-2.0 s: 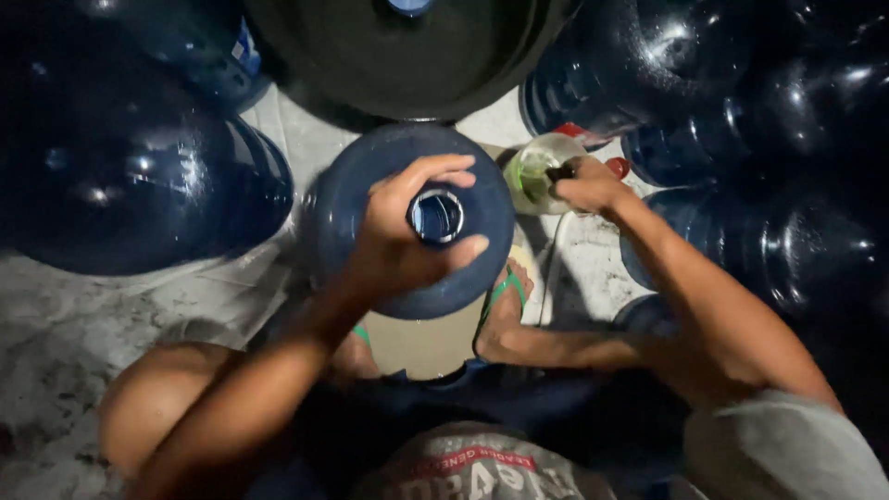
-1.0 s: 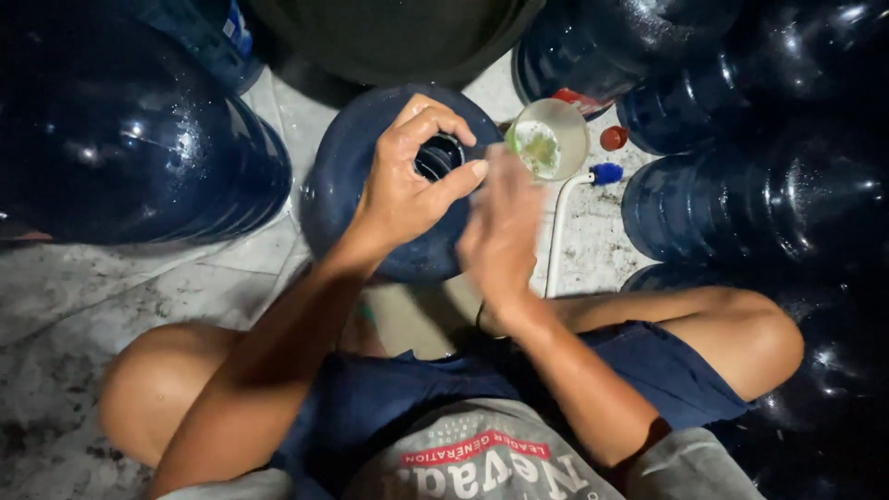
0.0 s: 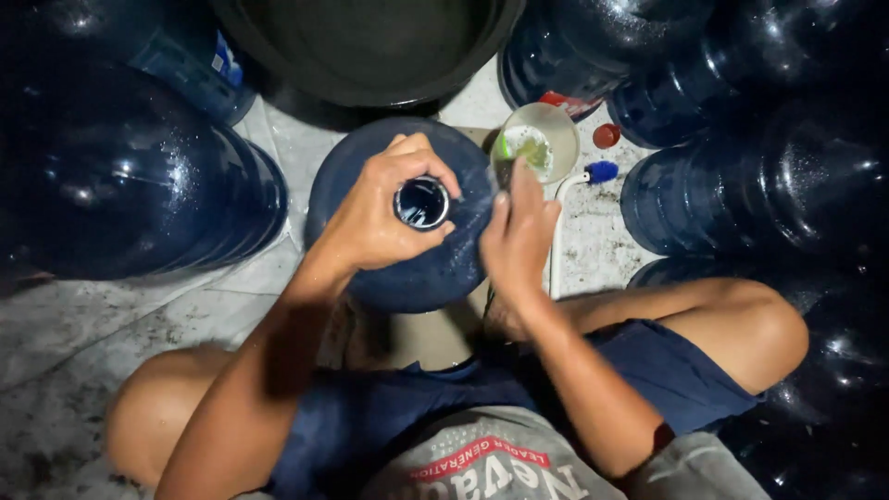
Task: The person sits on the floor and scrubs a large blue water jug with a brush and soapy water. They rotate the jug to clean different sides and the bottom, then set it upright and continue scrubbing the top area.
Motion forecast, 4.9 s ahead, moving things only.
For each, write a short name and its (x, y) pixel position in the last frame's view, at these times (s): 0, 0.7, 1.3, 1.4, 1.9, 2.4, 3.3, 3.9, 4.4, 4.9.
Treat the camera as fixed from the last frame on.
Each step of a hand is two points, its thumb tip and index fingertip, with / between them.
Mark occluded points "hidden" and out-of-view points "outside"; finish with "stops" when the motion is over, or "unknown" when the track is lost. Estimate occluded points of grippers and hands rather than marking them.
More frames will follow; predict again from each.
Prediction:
large blue water jug: (404, 215) (395, 217) (394, 212) (394, 212) (394, 212) (396, 209) (389, 220) (387, 195) stops
small scrub brush: (503, 178) (496, 203) (468, 200) (480, 199) (490, 183) (486, 188) (478, 197) (439, 234) (482, 228) (468, 159)
left hand: (454, 229)/(453, 187) (451, 210)/(430, 181) (281, 180)/(285, 135) (279, 196)/(268, 177) (281, 184)/(262, 175) (455, 179)/(432, 158) (422, 205)/(414, 179) (431, 171)/(415, 122) (427, 167)/(406, 150) (421, 178)/(408, 156)
right hand: (492, 199)/(500, 159) (490, 224)/(500, 182) (473, 225)/(479, 176) (478, 227)/(487, 180) (485, 208)/(497, 161) (471, 201)/(483, 162) (480, 217)/(477, 175) (444, 258)/(461, 217) (471, 249)/(487, 210) (465, 189)/(476, 151)

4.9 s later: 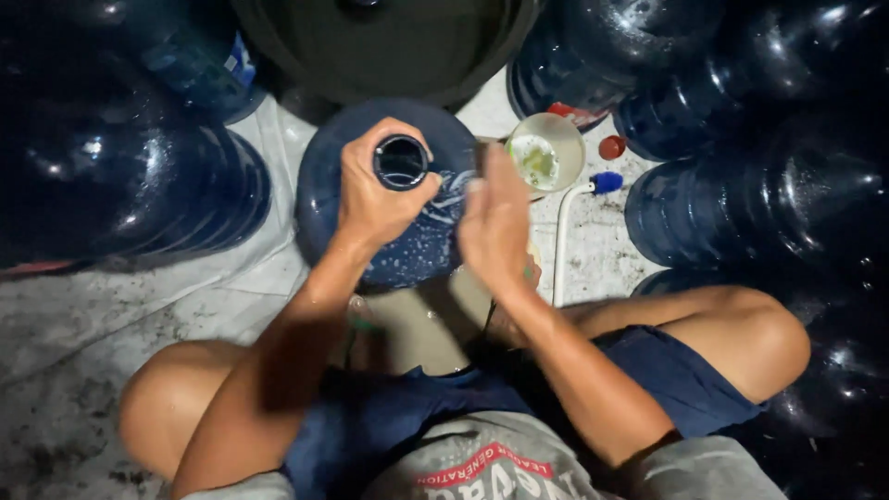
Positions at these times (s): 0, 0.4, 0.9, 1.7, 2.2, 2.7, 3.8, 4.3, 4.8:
large blue water jug: (394, 194) (398, 193) (394, 178) (389, 186) (403, 189) (399, 179) (401, 176) (397, 177) (404, 180)
small scrub brush: (482, 161) (463, 159) (437, 157) (457, 164) (476, 132) (451, 161) (495, 215) (505, 166) (504, 196)
left hand: (437, 176)/(427, 154) (437, 180)/(433, 156) (434, 172)/(424, 143) (433, 149)/(406, 140) (458, 182)/(445, 152) (440, 184)/(437, 149) (432, 155)/(433, 135) (430, 158)/(430, 137) (434, 169)/(438, 142)
right hand: (478, 190)/(490, 154) (469, 169)/(476, 131) (448, 175)/(450, 128) (461, 182)/(466, 140) (475, 156)/(482, 119) (462, 181)/(465, 132) (483, 233)/(501, 196) (502, 193)/(519, 164) (498, 214)/(511, 179)

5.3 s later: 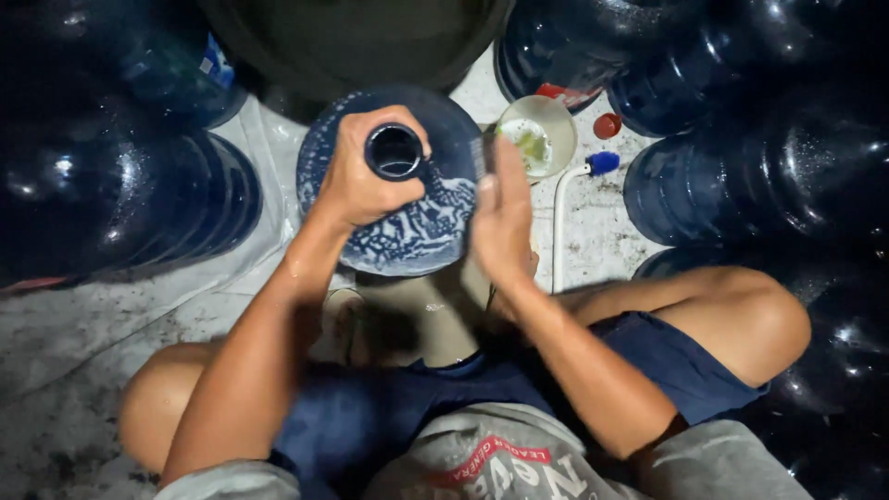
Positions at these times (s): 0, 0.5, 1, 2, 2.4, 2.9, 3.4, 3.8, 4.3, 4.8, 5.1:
large blue water jug: (394, 181) (417, 170) (415, 173) (421, 176) (426, 172) (430, 171) (420, 162) (416, 175) (437, 164) stops
small scrub brush: (485, 157) (501, 205) (492, 136) (507, 201) (513, 150) (498, 201) (510, 155) (477, 133) (489, 174) (523, 157) (513, 179)
left hand: (421, 184)/(427, 157) (431, 183)/(439, 157) (433, 182)/(425, 140) (430, 130)/(418, 121) (446, 146)/(431, 132) (455, 158)/(444, 142) (455, 128)/(420, 104) (438, 142)/(429, 125) (458, 151)/(454, 136) (456, 144)/(452, 129) (457, 142)/(451, 130)
right hand: (491, 187)/(501, 145) (493, 222)/(506, 182) (485, 166)/(494, 131) (502, 212)/(513, 188) (500, 206)/(512, 161) (500, 215)/(517, 174) (509, 180)/(520, 150) (482, 159)/(487, 115) (491, 193)/(496, 142) (518, 187)/(533, 159) (509, 210)/(524, 184)

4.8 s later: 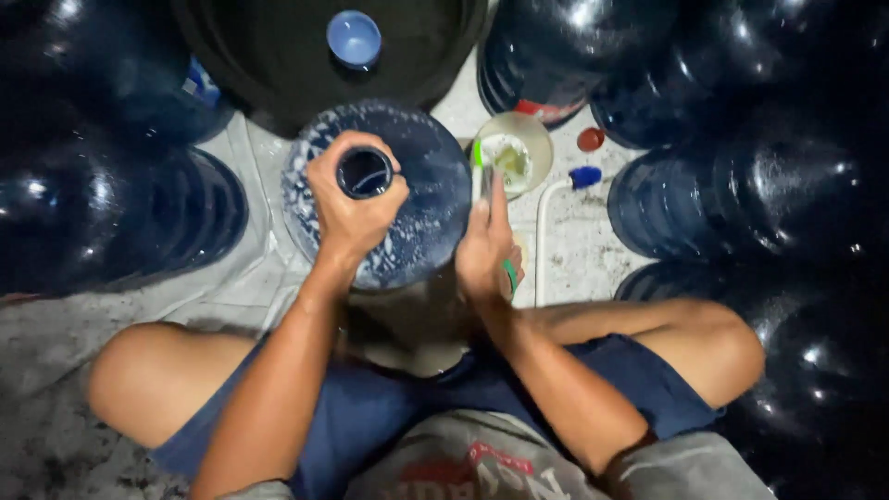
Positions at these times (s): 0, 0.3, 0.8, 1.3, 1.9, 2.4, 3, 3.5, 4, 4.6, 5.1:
large blue water jug: (376, 194) (376, 200) (376, 197) (381, 208) (381, 195) (379, 192) (367, 204) (367, 203) (379, 202) (366, 215) (350, 212)
small scrub brush: (483, 186) (478, 206) (451, 213) (475, 214) (426, 225) (480, 161) (405, 157) (425, 140) (447, 267) (472, 215) (463, 230)
left hand: (398, 183)/(391, 170) (399, 181)/(390, 170) (395, 180)/(388, 166) (403, 192)/(397, 177) (404, 191)/(398, 161) (401, 163)/(380, 151) (401, 197)/(385, 171) (407, 199)/(392, 171) (404, 164)/(389, 153) (397, 197)/(382, 178) (383, 190)/(351, 161)
right hand: (478, 216)/(494, 188) (474, 236)/(490, 210) (459, 238)/(467, 206) (475, 227)/(483, 192) (432, 242)/(440, 198) (476, 189)/(482, 150) (419, 176)/(410, 130) (435, 168)/(431, 127) (456, 275)/(469, 250) (469, 227)/(482, 196) (454, 243)/(473, 211)

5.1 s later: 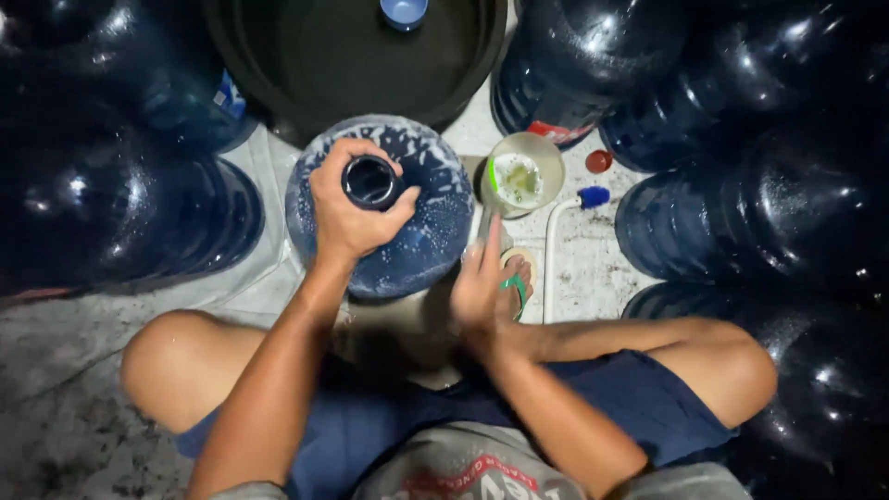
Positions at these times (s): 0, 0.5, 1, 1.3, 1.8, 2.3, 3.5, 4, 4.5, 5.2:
large blue water jug: (379, 207) (376, 203) (394, 211) (394, 215) (401, 244) (386, 250) (382, 265) (370, 270) (369, 256) (395, 243)
small scrub brush: (481, 232) (438, 208) (487, 195) (441, 203) (465, 178) (492, 242) (457, 262) (431, 226) (435, 271) (427, 253)
left hand: (411, 187)/(382, 158) (401, 173)/(383, 160) (424, 197)/(410, 172) (425, 215)/(413, 191) (432, 280)/(423, 253) (402, 246)/(378, 252) (348, 232)/(323, 225) (324, 233)/(299, 196) (322, 195)/(295, 173) (289, 235)/(267, 193)
right hand: (472, 244)/(491, 214) (455, 226)/(461, 184) (483, 213)/(491, 176) (457, 221)/(452, 173) (473, 212)/(462, 170) (491, 258)/(499, 222) (463, 279)/(465, 239) (440, 262)/(431, 220) (436, 287)/(437, 250) (439, 281)/(443, 237)

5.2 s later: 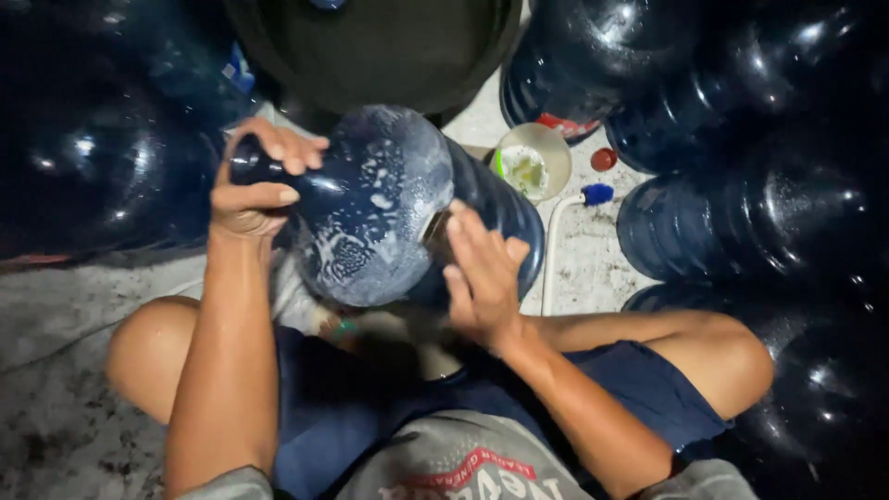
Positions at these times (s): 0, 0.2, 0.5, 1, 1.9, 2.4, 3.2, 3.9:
large blue water jug: (406, 218) (402, 231) (397, 228) (410, 229) (402, 229) (401, 241) (399, 249) (412, 234)
small scrub brush: (438, 228) (451, 194) (456, 186) (403, 279) (452, 178) (390, 255) (424, 234) (464, 254)
left hand: (301, 203)/(281, 160) (340, 189)/(324, 152) (339, 164)/(305, 148) (322, 181)/(291, 160) (328, 206)/(306, 172) (319, 195)/(281, 175) (324, 184)/(293, 173) (342, 231)/(307, 208)
right hand: (448, 256)/(454, 212) (458, 226)/(457, 184) (454, 230)/(450, 193) (439, 280)/(424, 253) (454, 211)/(447, 172) (414, 278)/(401, 238) (435, 267)/(418, 238) (465, 266)/(476, 229)

